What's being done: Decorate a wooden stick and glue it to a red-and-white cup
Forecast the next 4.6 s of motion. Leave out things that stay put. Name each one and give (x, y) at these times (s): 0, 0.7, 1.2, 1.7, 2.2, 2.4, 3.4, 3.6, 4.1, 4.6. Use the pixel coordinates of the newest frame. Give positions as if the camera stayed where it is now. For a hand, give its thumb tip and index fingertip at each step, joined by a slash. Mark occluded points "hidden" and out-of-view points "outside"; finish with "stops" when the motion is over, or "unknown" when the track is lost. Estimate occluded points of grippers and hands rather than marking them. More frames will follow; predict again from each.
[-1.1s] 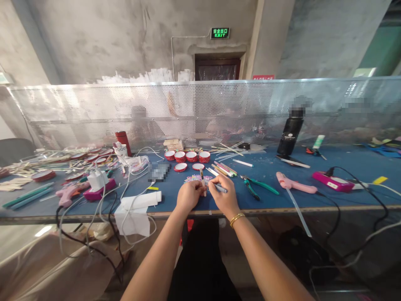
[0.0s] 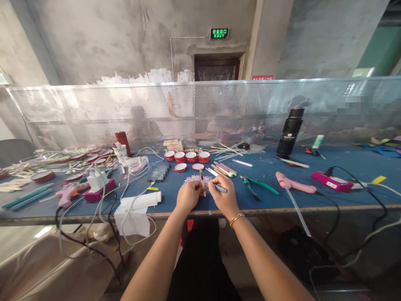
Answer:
decorated wooden stick: (202, 182) (203, 182) (203, 182) (203, 182) (203, 182) (203, 182) (149, 172) (156, 170) (202, 182) (198, 182)
grey marker pen: (219, 187) (219, 187) (219, 187) (220, 187) (221, 183) (220, 182) (164, 197) (191, 191) (235, 189) (218, 172)
white tissue sheet: (134, 213) (134, 213) (134, 213) (134, 213) (134, 213) (134, 213) (140, 214) (159, 204) (209, 208) (215, 213)
left hand: (205, 187)/(204, 195) (205, 188)/(203, 195) (205, 187)/(203, 195) (205, 187)/(203, 195) (205, 187)/(204, 195) (205, 187)/(204, 196) (155, 176)/(152, 180) (161, 173)/(159, 178) (207, 186)/(206, 192) (203, 186)/(203, 190)
right hand: (211, 182)/(212, 188) (211, 182)/(212, 187) (211, 182)/(212, 187) (212, 182)/(213, 187) (213, 177)/(210, 174) (213, 176)/(210, 175) (158, 203)/(159, 192) (185, 197)/(185, 188) (231, 196)/(229, 188) (216, 163)/(207, 168)

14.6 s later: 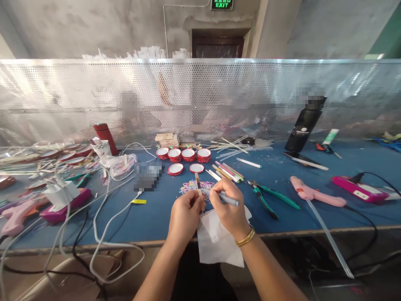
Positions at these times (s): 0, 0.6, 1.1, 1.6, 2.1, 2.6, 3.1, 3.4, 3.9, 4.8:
right hand: (213, 191)/(214, 199) (212, 190)/(212, 198) (216, 188)/(217, 196) (215, 189)/(213, 190) (215, 191)/(217, 199) (214, 191)/(218, 199) (215, 190)/(217, 199) (214, 191)/(217, 199) (215, 192)/(216, 200) (217, 186)/(217, 192)

